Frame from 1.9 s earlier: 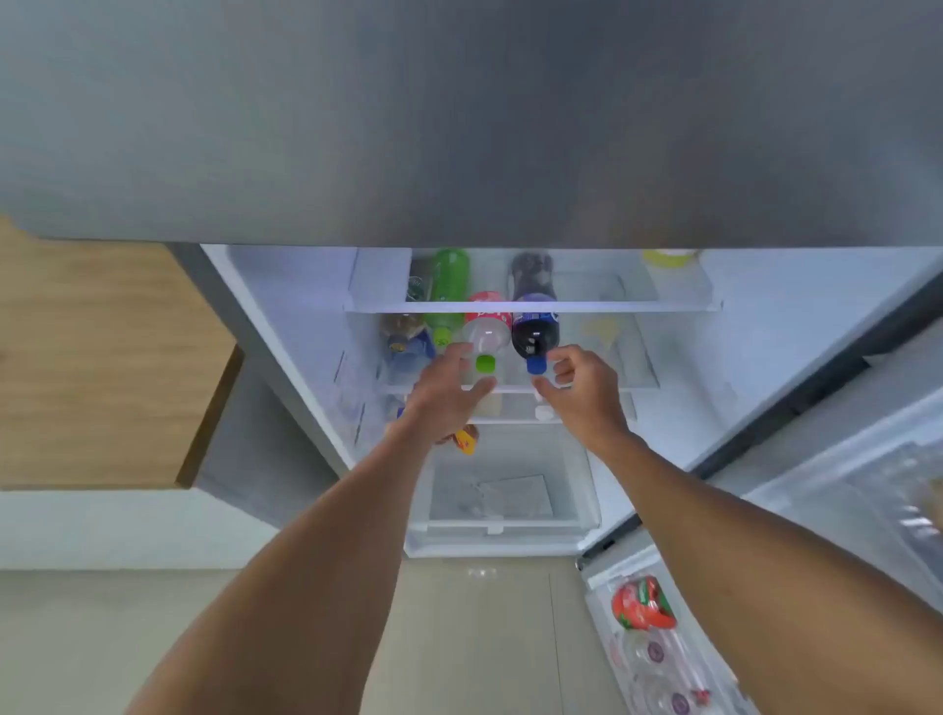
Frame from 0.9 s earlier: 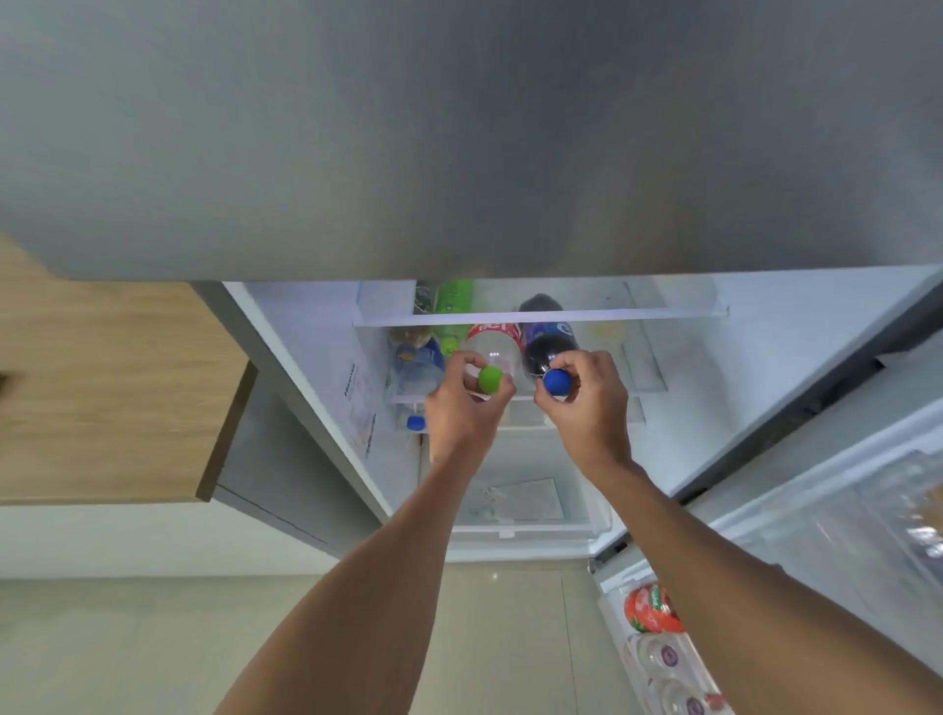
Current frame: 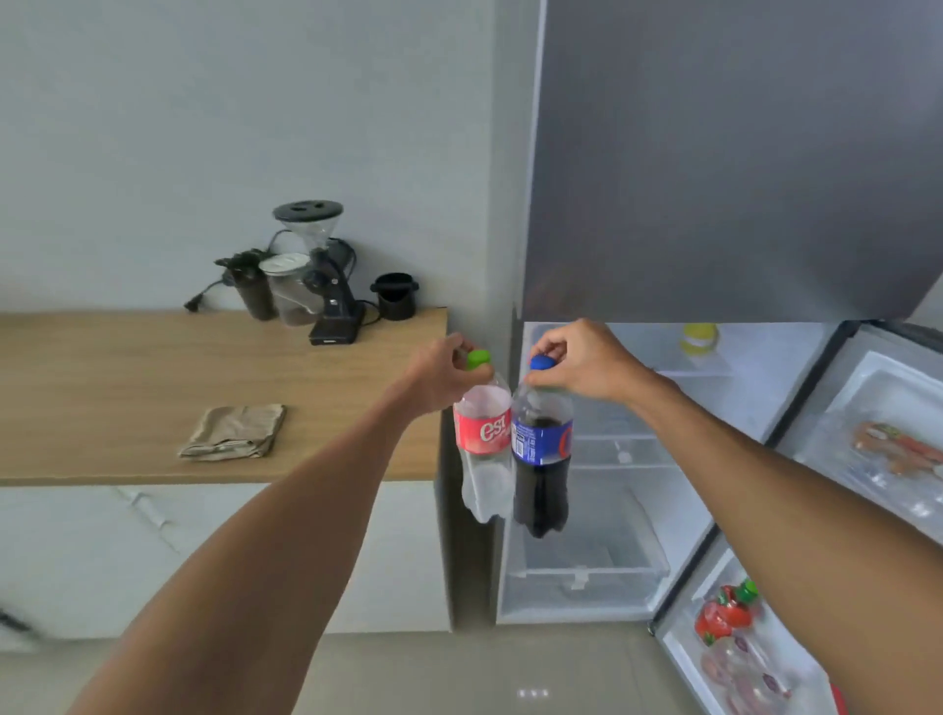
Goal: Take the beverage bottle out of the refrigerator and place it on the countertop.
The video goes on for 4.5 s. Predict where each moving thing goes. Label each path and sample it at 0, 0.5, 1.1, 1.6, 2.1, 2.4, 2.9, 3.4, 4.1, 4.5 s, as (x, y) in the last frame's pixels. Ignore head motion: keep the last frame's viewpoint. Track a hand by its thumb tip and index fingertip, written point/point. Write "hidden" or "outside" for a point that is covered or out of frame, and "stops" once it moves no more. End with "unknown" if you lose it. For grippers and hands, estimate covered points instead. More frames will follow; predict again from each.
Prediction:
clear soda bottle with pink label and green cap: (485, 441) (336, 371) (328, 352) (324, 331) stops
cola bottle with blue label and blue cap: (542, 447) (389, 378) (370, 353) (370, 343) stops
clear bottle of brown drink with grey cap: (520, 394) (520, 394) (520, 394) (520, 394) (520, 394) (520, 394) (520, 394) (541, 400) (496, 497) (339, 412)
green tea bottle: (550, 377) (550, 377) (550, 377) (550, 377) (550, 377) (550, 377) (550, 377) (572, 391) (543, 474) (397, 398)
left hand: (488, 374)/(474, 366) (344, 314)/(330, 306) (328, 300)/(315, 296) (375, 352)/(359, 339) (548, 436)/(544, 426) (570, 423)/(558, 410) (538, 406)/(526, 399) (564, 401)/(552, 396) (503, 415)/(480, 409) (344, 362)/(324, 352)
right hand: (533, 384)/(535, 373) (375, 329)/(383, 318) (346, 306)/(356, 295) (415, 388)/(420, 385) (585, 427)/(588, 415) (588, 409)/(592, 395) (548, 412)/(551, 396) (573, 411)/(580, 399) (534, 427)/(535, 423) (394, 358)/(403, 362)

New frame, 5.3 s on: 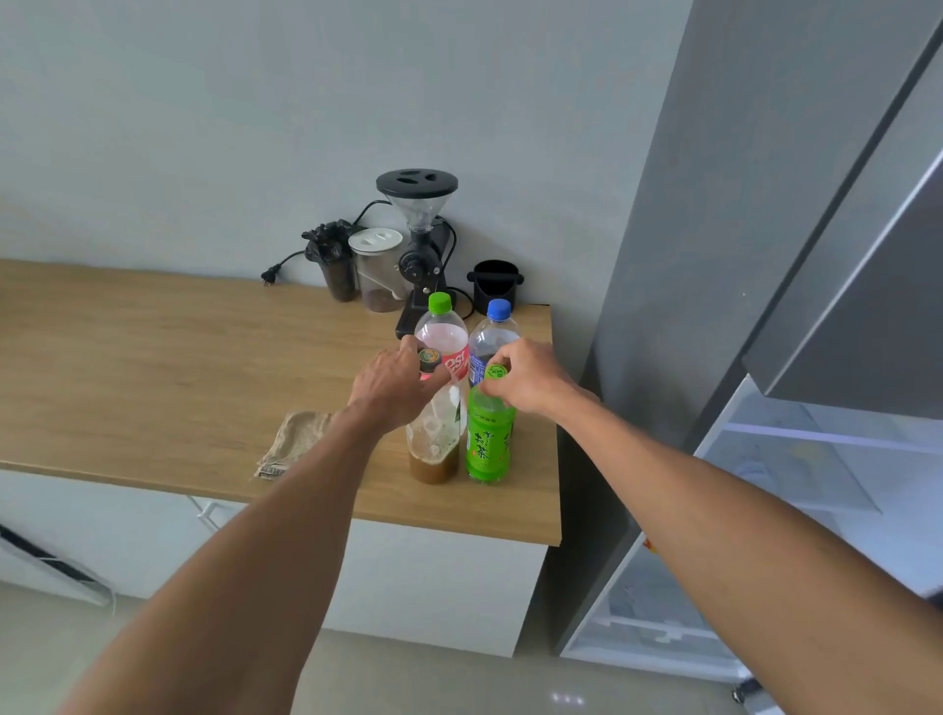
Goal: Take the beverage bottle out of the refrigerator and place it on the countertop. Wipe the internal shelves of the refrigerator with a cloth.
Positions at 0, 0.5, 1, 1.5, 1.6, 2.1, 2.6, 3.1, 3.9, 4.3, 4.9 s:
folded beige cloth: (298, 442) (298, 442) (298, 442) (298, 442) (298, 442) (319, 455) (330, 495) (645, 625) (791, 485) (786, 474) (792, 458)
left hand: (453, 365)/(421, 361) (451, 371)/(426, 349) (316, 440)/(297, 407) (274, 448)/(256, 430) (281, 445)/(265, 428) (287, 438)/(297, 425) (284, 501)/(289, 480) (629, 633)/(629, 602) (763, 458)/(761, 440) (745, 465)/(724, 440) (743, 465)/(726, 438)
right hand: (481, 390)/(487, 382) (476, 395)/(488, 370) (382, 409)/(383, 388) (341, 438)/(346, 431) (350, 434)/(355, 431) (325, 436)/(326, 426) (353, 490)/(354, 478) (713, 644)/(713, 623) (831, 488)/(829, 480) (776, 476)/(789, 454) (775, 460)/(790, 440)

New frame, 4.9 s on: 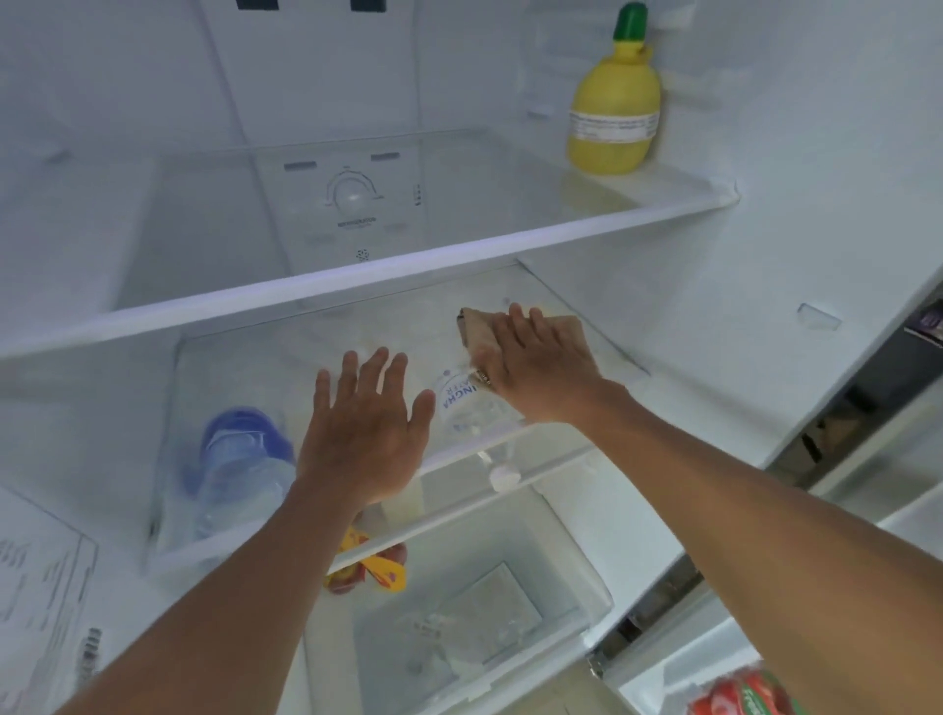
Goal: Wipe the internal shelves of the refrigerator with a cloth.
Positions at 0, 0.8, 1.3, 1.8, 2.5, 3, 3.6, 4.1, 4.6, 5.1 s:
folded beige cloth: (516, 342) (498, 294) (488, 291) (486, 289) (482, 311) (498, 309) (495, 304) (445, 327) (498, 297) (432, 371)
left hand: (424, 393)/(399, 352) (424, 391)/(400, 352) (422, 388)/(399, 350) (423, 388)/(398, 347) (420, 389)/(399, 349) (416, 387)/(396, 350) (424, 389)/(400, 351) (419, 388)/(384, 358) (421, 387)/(392, 364) (340, 397)/(342, 357)
right hand: (483, 356)/(501, 314) (496, 310)/(509, 295) (477, 311)/(490, 289) (469, 302)/(491, 284) (480, 325)/(495, 303) (487, 322)/(510, 311) (502, 310)/(500, 291) (457, 324)/(451, 298) (504, 295)/(514, 305) (437, 375)/(431, 349)

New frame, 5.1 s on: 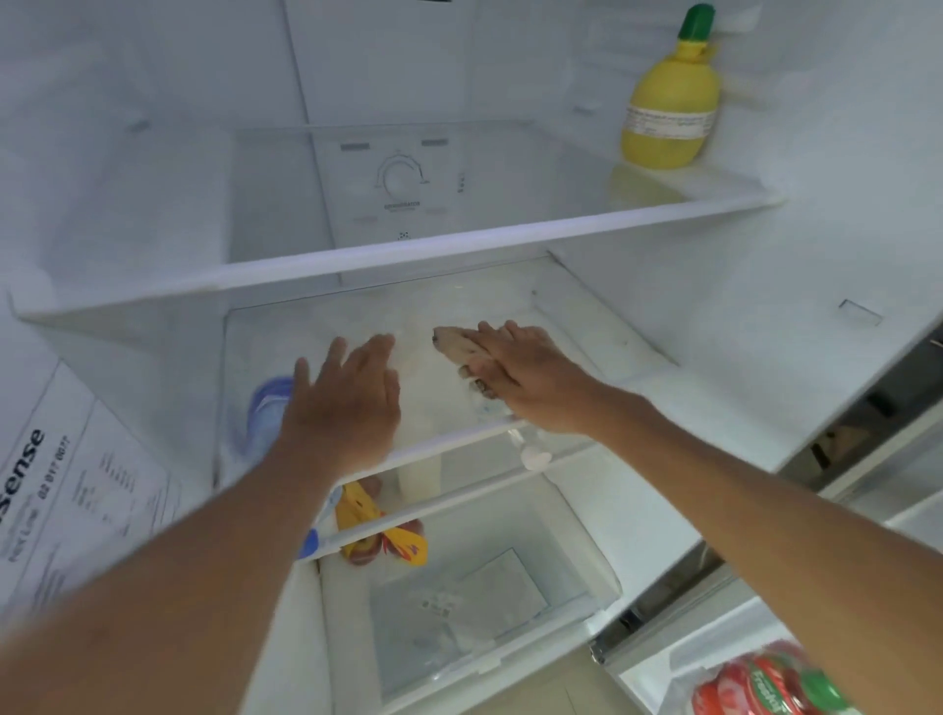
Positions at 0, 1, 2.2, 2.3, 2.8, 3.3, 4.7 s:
folded beige cloth: (467, 354) (386, 326) (406, 322) (409, 362) (397, 307) (460, 341) (505, 369)
left hand: (386, 371)/(386, 334) (353, 375)/(333, 343) (374, 368)/(353, 353) (360, 372)/(332, 357) (335, 384)/(306, 343) (328, 386)/(304, 349) (430, 322)/(404, 356)
right hand: (480, 355)/(472, 331) (402, 328)/(412, 320) (422, 320)/(424, 307) (436, 359)/(434, 339) (411, 305)/(422, 300) (473, 346)/(480, 324) (500, 336)/(493, 334)

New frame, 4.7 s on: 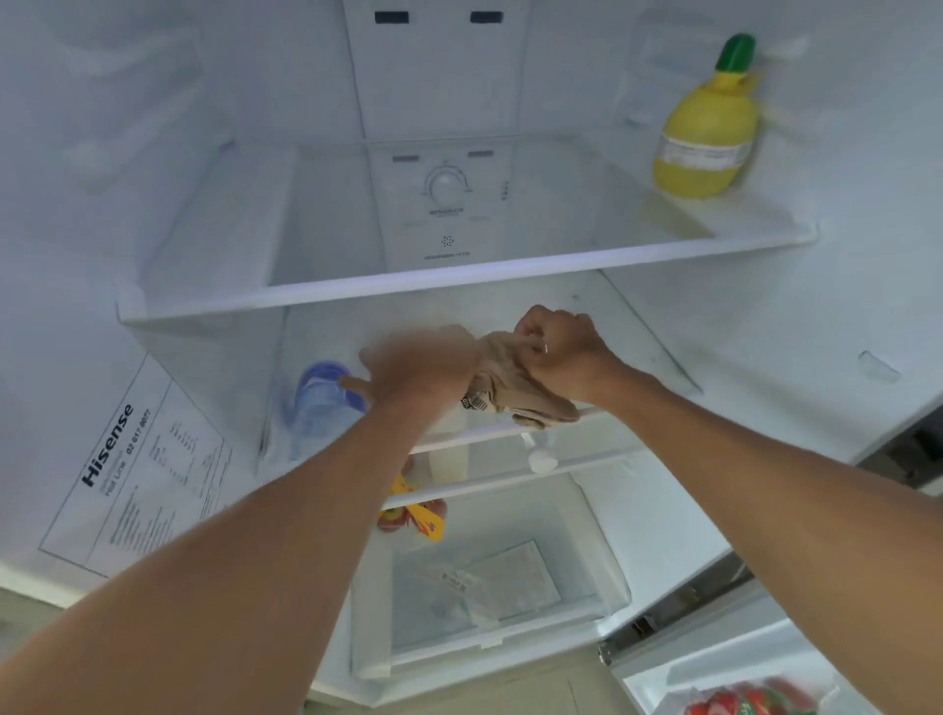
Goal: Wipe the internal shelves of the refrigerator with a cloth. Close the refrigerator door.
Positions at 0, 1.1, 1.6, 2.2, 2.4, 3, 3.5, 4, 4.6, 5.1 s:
folded beige cloth: (510, 380) hidden hidden outside outside hidden hidden hidden hidden hidden
lower refrigerator door: (737, 656) (737, 656) (737, 656) (737, 656) (737, 656) (737, 656) (737, 656) (737, 656) (737, 656) outside

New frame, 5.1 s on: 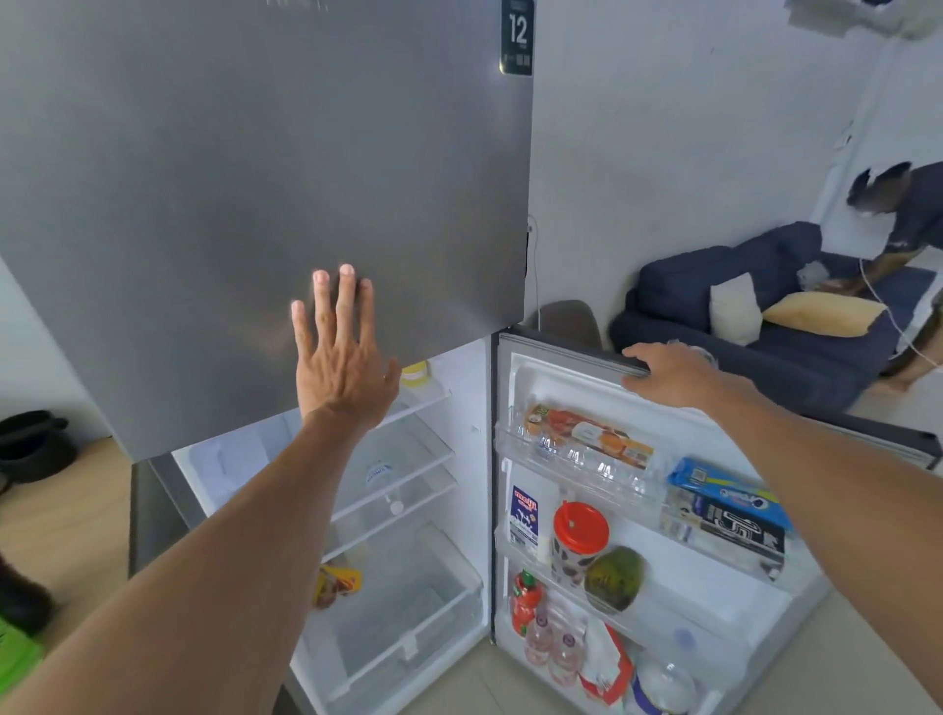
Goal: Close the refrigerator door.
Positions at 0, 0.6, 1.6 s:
lower refrigerator door: (670, 538) (607, 577) (405, 568)
left hand: (388, 360)/(352, 282) (313, 389)/(272, 304) (170, 387)/(179, 318)
right hand: (628, 379)/(625, 348) (603, 407)/(578, 390) (403, 437)/(406, 395)

